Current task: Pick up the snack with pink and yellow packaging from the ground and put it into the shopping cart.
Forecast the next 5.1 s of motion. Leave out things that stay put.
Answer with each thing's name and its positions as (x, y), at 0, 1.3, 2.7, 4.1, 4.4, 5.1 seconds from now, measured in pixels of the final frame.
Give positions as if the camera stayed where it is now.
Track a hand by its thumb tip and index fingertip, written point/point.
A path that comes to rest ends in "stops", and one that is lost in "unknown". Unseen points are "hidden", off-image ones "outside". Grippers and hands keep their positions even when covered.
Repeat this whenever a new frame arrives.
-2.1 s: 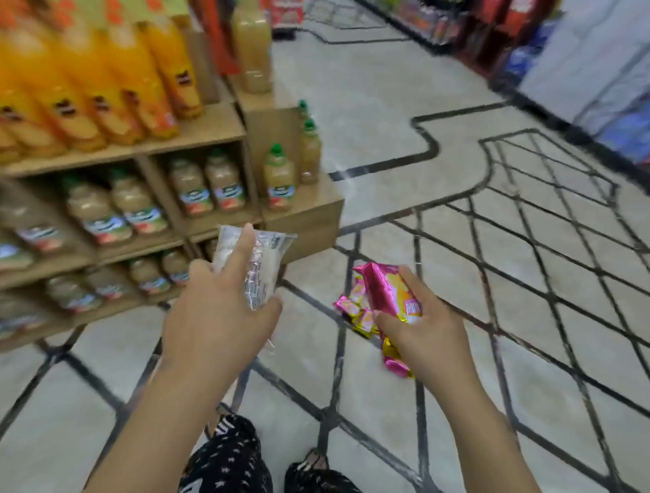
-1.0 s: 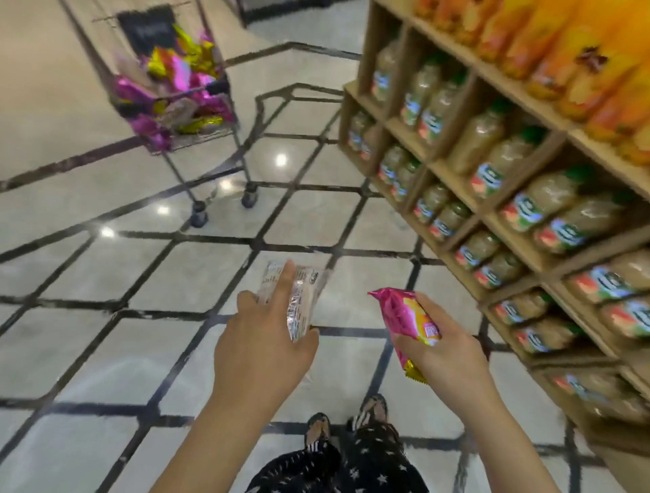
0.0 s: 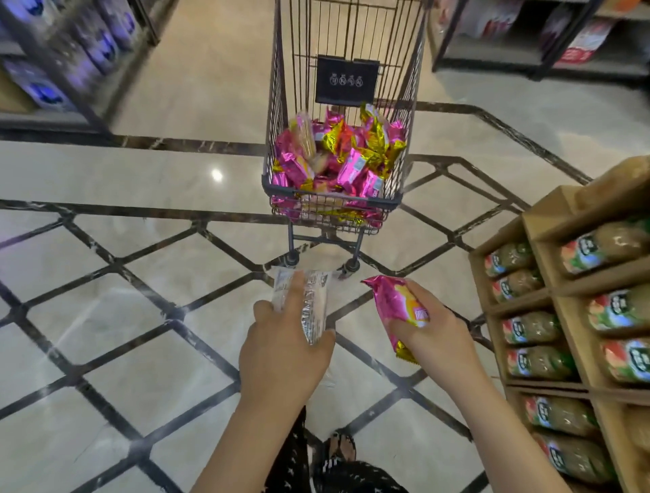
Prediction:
clear-wrapped pastry with silver seam: (308, 302) (318, 65) hidden hidden hidden hidden
pink and yellow snack packet: (400, 309) (337, 124) hidden hidden hidden hidden
left hand: (334, 319)/(296, 258) (329, 72)/(309, 48) (291, 427)/(352, 430) unknown
right hand: (390, 315)/(407, 276) (322, 122)/(351, 114) (245, 490)/outside unknown

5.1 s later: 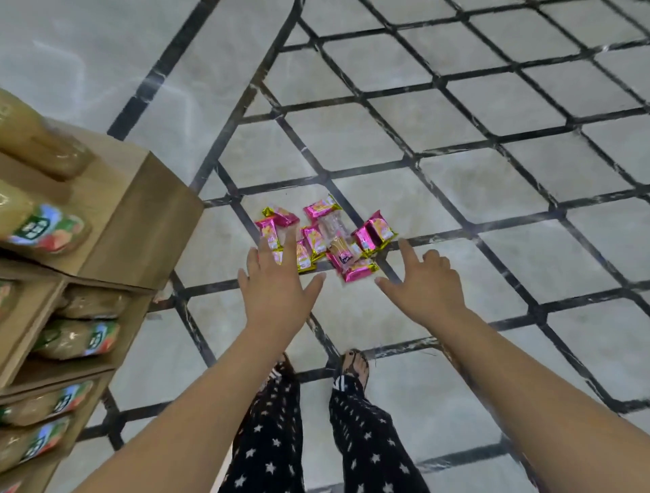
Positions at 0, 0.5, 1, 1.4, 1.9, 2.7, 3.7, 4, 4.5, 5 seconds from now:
pink and yellow snack packet: (303, 256) (303, 256) (303, 256) (305, 260) (299, 255) (273, 214) hidden hidden hidden hidden
clear-wrapped bread with pink label: (342, 252) (342, 252) (342, 252) (341, 247) (341, 248) (324, 205) outside hidden hidden hidden
left hand: (322, 268)/(287, 224) (316, 251)/(300, 226) (315, 253)/(300, 226) (317, 262)/(299, 236) (309, 263)/(299, 238) (282, 209)/(276, 189) unknown
right hand: (377, 273)/(403, 234) (331, 249)/(346, 223) (328, 254)/(336, 224) (329, 259)/(336, 228) (333, 261)/(341, 228) (317, 216)/(325, 187) unknown

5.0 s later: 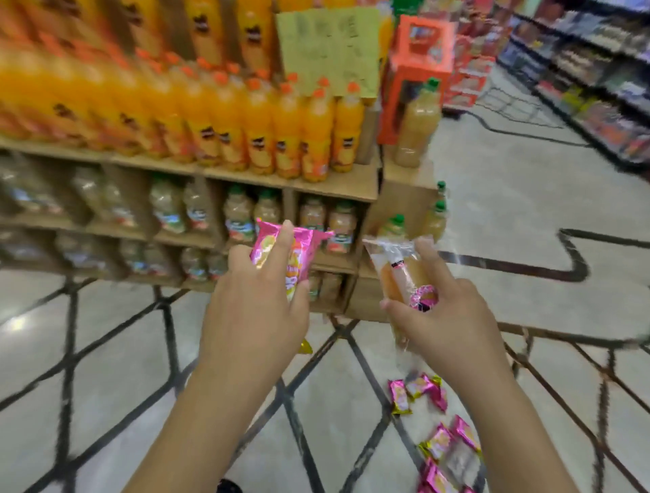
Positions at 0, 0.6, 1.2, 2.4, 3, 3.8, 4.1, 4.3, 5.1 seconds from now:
pink and yellow snack packet: (288, 256) outside outside outside outside hidden hidden hidden hidden
clear-wrapped bread with pink label: (407, 282) (114, 304) outside outside outside outside outside outside hidden
left hand: (305, 269)/(283, 205) outside outside outside outside outside outside outside outside
right hand: (381, 297)/(415, 230) (16, 331)/(28, 267) outside outside outside outside outside outside outside

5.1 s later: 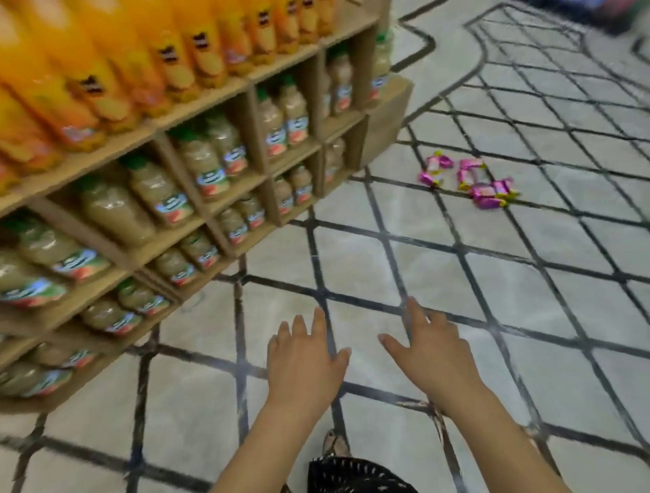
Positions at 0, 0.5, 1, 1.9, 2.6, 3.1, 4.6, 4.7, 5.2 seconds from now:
pink and yellow snack packet: (433, 165) (433, 165) (433, 165) (433, 165) (433, 165) (431, 163) (439, 139) (446, 133) (486, 87)
pink and yellow snack packet: (430, 180) (430, 180) (430, 180) (430, 180) (430, 180) (426, 178) (473, 157) (478, 153) (511, 122)
left hand: (349, 339)/(317, 298) (450, 224)/(429, 202) (484, 106)/(472, 90) (488, 60)/(478, 52) (443, 153)/(439, 142) (437, 163)/(433, 151) (439, 144)/(447, 132) (446, 137)/(455, 124) (488, 92)/(492, 76)
right hand: (380, 327)/(412, 290) (484, 236)/(510, 238) (505, 129)/(530, 141) (504, 74)/(519, 77) (442, 160)/(455, 156) (428, 180)/(440, 171) (465, 161)/(480, 148) (471, 157)/(486, 144) (502, 121)/(525, 115)

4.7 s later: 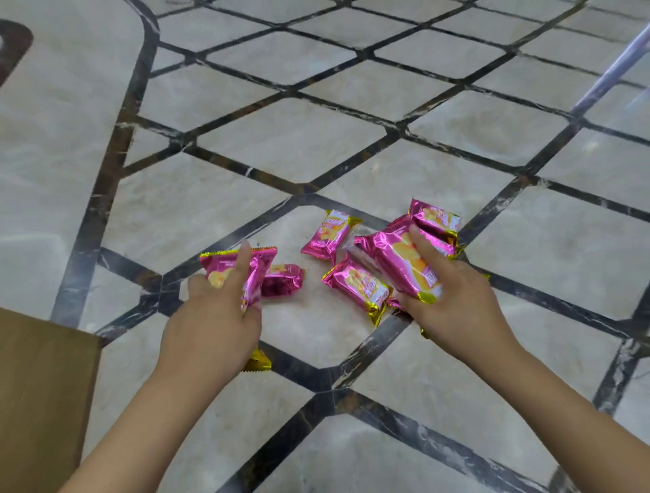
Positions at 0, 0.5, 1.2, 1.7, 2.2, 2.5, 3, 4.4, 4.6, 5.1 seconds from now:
pink and yellow snack packet: (404, 264) outside hidden hidden hidden hidden hidden hidden hidden hidden
right hand: (397, 292)/(413, 223) outside unknown

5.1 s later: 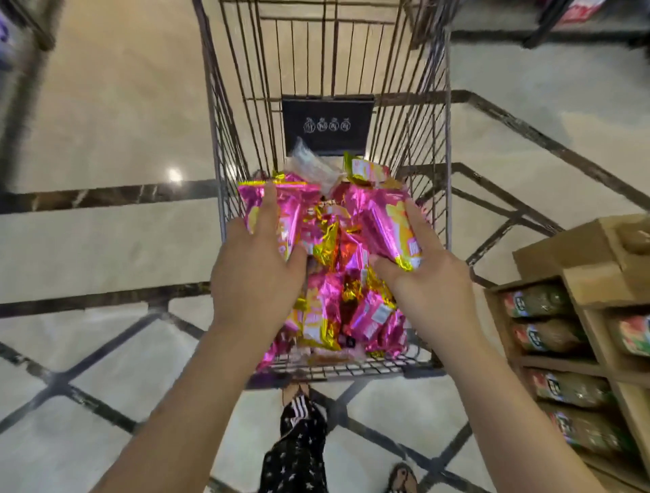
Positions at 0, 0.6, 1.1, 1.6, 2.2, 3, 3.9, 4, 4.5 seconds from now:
pink and yellow snack packet: (278, 217) (316, 171) hidden hidden hidden hidden hidden hidden hidden
pink and yellow snack packet: (390, 229) (423, 227) hidden hidden hidden hidden hidden hidden hidden
left hand: (302, 236)/(268, 177) (368, 214)/(336, 163) (576, 441)/(555, 361) outside outside unknown
right hand: (376, 252)/(414, 194) (411, 228)/(463, 208) (618, 474)/outside outside unknown

